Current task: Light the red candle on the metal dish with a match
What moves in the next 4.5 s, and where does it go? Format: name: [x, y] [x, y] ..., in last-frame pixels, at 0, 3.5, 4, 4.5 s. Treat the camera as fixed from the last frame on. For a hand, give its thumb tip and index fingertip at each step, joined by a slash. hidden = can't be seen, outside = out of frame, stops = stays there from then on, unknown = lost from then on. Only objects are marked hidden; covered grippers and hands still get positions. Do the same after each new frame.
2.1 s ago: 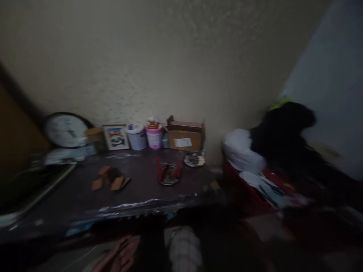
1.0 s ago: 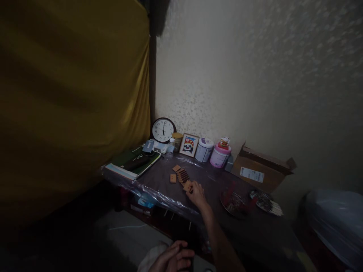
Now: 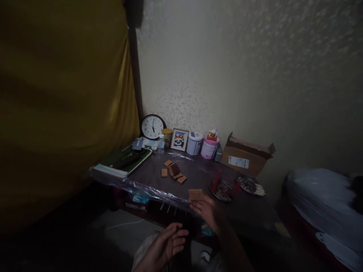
small brown matchbox: [196, 195] [198, 241] [196, 247] [195, 251]
left hand: [176, 228]/[181, 226] [193, 234]/[202, 230] [191, 239]/[200, 232] [189, 240]/[199, 240]
right hand: [201, 195]/[193, 195] [207, 225]/[204, 226] [203, 225]/[203, 230] [203, 230]/[200, 233]

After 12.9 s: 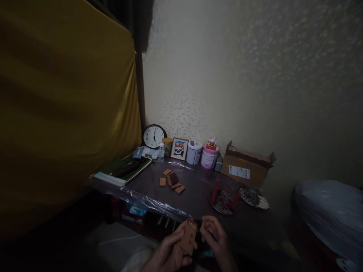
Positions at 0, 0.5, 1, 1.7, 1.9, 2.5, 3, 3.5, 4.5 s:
small brown matchbox: [189, 237] [199, 207] [195, 207] [195, 206] [195, 207] [196, 207] [198, 208] stops
wooden matchstick: hidden [208, 205] [203, 213] [197, 217] [198, 216] hidden hidden [205, 212] [206, 208]
left hand: [184, 231]/[193, 222] [195, 202]/[200, 196] [191, 202]/[195, 196] [190, 203]/[193, 195] [190, 204]/[194, 198] [191, 202]/[194, 200] [195, 207]/[197, 202] [197, 211]/[197, 204] [197, 211]/[199, 206]
right hand: [202, 226]/[202, 225] [210, 207]/[211, 210] [207, 217]/[205, 218] [201, 219]/[199, 220] [202, 219]/[200, 221] [201, 216]/[201, 216] [204, 214]/[203, 214] [209, 212]/[209, 211] [213, 211]/[208, 208]

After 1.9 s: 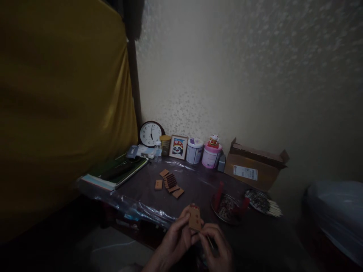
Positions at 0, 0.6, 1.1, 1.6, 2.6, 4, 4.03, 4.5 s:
wooden matchstick: [198, 232] hidden hidden [207, 226] [208, 221] hidden hidden hidden
left hand: [189, 215]/[193, 207] [190, 213]/[194, 209] [194, 220]/[197, 213] [197, 226]/[198, 215] [198, 227]/[200, 218] [195, 220]/[196, 216] stops
right hand: [203, 235]/[201, 238] [203, 232]/[203, 232] [206, 229]/[205, 229] [212, 227]/[212, 225] [217, 225]/[211, 220] [212, 224]/[207, 220] stops

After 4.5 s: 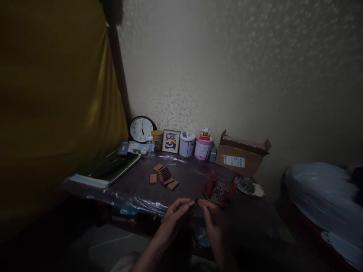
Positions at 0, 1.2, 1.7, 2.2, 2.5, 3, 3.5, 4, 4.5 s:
small brown matchbox: [192, 203] [192, 201] [184, 197] stops
wooden matchstick: hidden hidden [216, 195] [216, 195] [217, 194] [218, 185] [219, 177] [218, 173] [219, 172]
left hand: [188, 205]/[190, 201] [186, 203]/[188, 201] [179, 198]/[182, 195] stops

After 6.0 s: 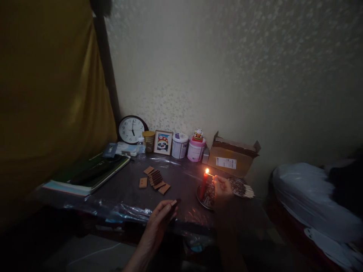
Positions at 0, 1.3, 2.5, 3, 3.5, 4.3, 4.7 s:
wooden matchstick: [211, 175] [321, 209] [264, 207] [267, 201] [257, 207] [249, 195] [248, 195]
right hand: [215, 178]/[216, 177] [306, 206]/[292, 214] [271, 211]/[272, 211] [270, 212]/[273, 210] [274, 211]/[278, 213] [252, 196]/[252, 198] [252, 196]/[252, 198]

